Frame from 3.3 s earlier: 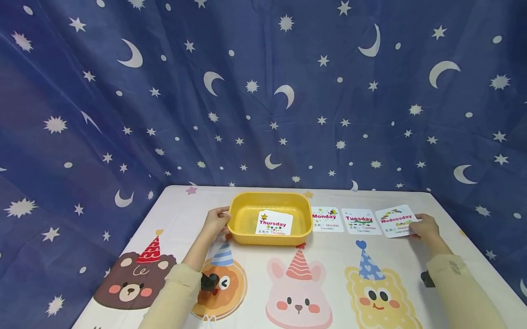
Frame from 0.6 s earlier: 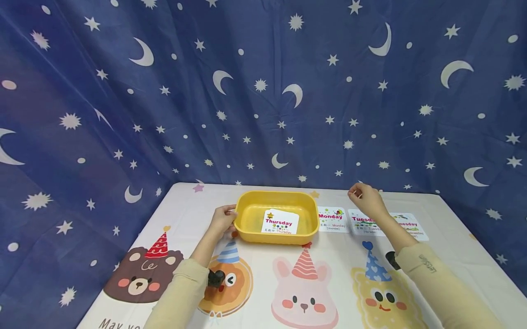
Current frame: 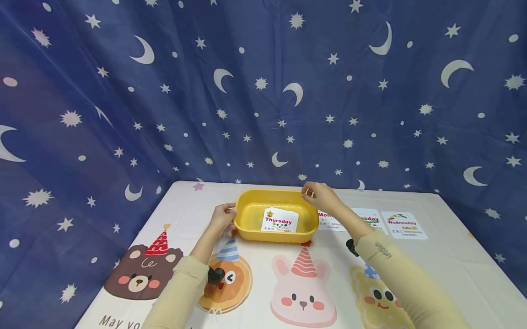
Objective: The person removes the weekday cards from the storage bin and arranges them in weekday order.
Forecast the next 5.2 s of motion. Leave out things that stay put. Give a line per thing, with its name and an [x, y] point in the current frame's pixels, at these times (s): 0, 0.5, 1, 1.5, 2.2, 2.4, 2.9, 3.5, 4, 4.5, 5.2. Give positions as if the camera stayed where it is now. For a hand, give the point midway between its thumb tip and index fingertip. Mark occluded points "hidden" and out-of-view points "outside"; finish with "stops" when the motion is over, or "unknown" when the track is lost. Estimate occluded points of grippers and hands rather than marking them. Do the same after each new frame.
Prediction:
Thursday card: [280, 220] [280, 220] [280, 220] [280, 220] [279, 221] [279, 220] [279, 219] [278, 217] [276, 215] [277, 213] [292, 212]
right hand: [302, 196] [280, 198] [272, 204] [270, 209] [278, 215] [280, 216] [280, 213] [278, 209] [278, 207] [282, 205] [299, 205]

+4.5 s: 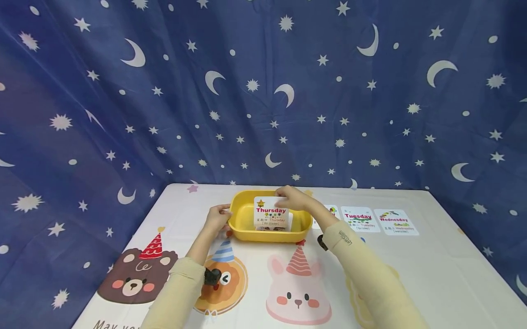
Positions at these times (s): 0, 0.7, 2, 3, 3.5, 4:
Thursday card: [271, 213] [285, 212] [334, 254] stops
right hand: [276, 204] [292, 204] [335, 243] [333, 240] stops

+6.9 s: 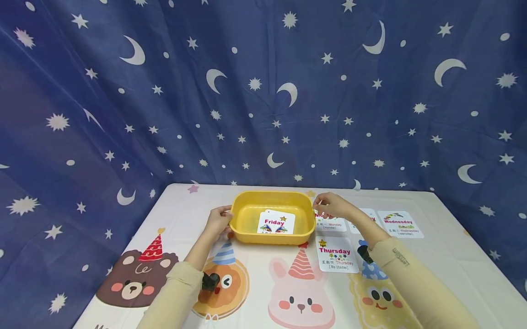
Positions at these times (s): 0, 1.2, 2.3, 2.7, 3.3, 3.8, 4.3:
right hand: [312, 209] [276, 204] [268, 216] unknown

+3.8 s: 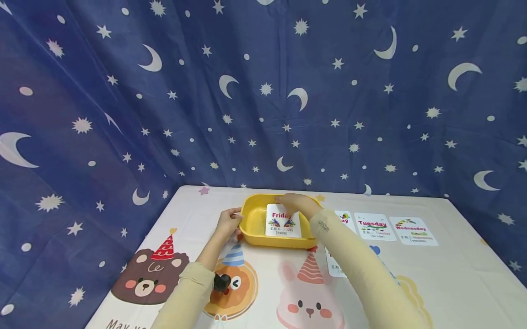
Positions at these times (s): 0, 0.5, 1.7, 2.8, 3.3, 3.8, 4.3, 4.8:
Friday card: [283, 220] [284, 219] [295, 213] [352, 230] [384, 248] [394, 255] [393, 260] [389, 261]
right hand: [280, 209] [283, 207] [302, 205] [357, 225] [384, 235] [396, 243] [397, 248] [394, 249]

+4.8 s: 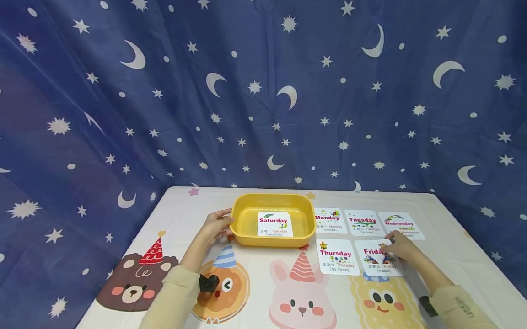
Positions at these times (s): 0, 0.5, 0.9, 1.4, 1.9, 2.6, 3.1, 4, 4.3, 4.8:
right hand: [383, 245] [383, 244] [383, 241] [387, 240] [390, 227] [345, 212] [318, 201] [286, 199] [279, 203] [270, 210]

